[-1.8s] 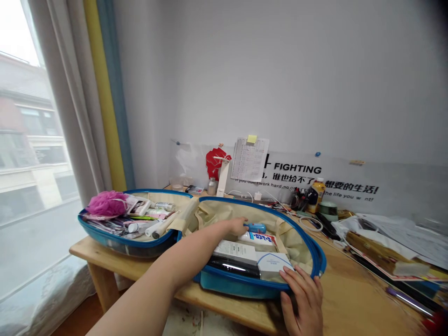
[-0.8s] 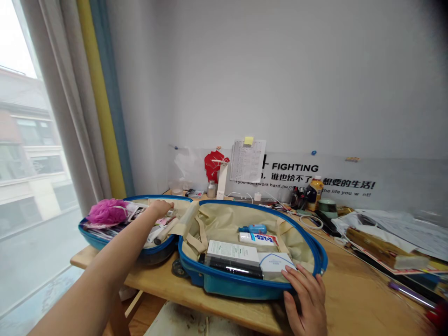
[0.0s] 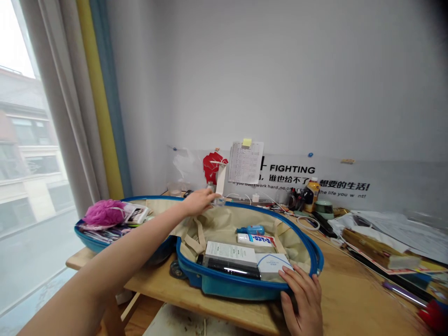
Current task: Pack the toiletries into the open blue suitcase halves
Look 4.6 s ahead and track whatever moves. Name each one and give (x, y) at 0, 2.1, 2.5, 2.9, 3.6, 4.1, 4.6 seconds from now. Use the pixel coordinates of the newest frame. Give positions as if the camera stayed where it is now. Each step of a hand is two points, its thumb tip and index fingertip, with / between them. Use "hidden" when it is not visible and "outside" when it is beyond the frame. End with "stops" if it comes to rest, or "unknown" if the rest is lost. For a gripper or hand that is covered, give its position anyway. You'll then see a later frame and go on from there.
clear bottle with silver cap: (216, 199) (221, 237) stops
cream cosmetic tube: hidden hidden (216, 213) (217, 226) (216, 229) stops
left hand: (211, 206)/(218, 196) (171, 226)/(167, 222) (212, 217)/(215, 209) (215, 232)/(215, 226) (207, 206)/(209, 203) (160, 229)/(157, 225) unknown

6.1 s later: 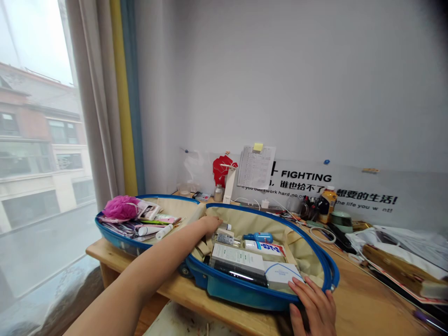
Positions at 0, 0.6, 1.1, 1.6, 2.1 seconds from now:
white tube with blue marking: (148, 231) (148, 231) (175, 230) (203, 229) (232, 228)
left hand: (220, 232)/(221, 225) (222, 215)/(225, 209) (176, 226)/(169, 229) (171, 215)/(167, 217) (226, 228)/(229, 224)

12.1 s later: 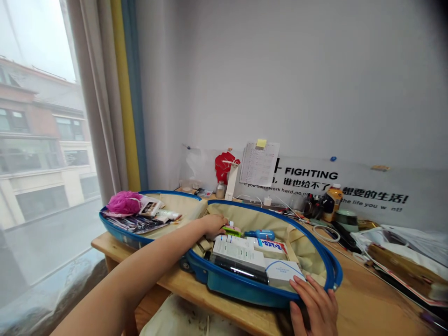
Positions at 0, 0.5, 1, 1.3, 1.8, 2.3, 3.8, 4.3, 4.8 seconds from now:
white spray bottle: (168, 215) (168, 215) (173, 215) (175, 212) (209, 188) (226, 210) (237, 222) stops
left hand: (225, 233)/(226, 226) (227, 225)/(227, 220) (179, 213)/(177, 208) (178, 213)/(176, 208) (207, 184)/(201, 180) (224, 207)/(220, 204) (197, 203)/(195, 197) unknown

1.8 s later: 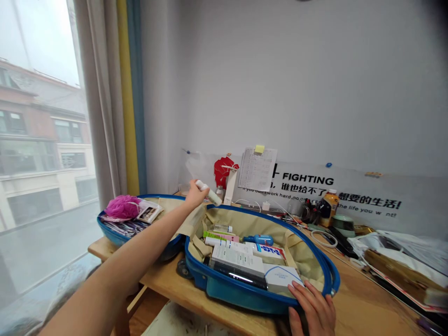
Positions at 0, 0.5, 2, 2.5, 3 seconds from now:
white spray bottle: (209, 192) (225, 215) (237, 226) stops
left hand: (207, 189)/(201, 184) (223, 211)/(220, 208) (197, 208)/(195, 201) unknown

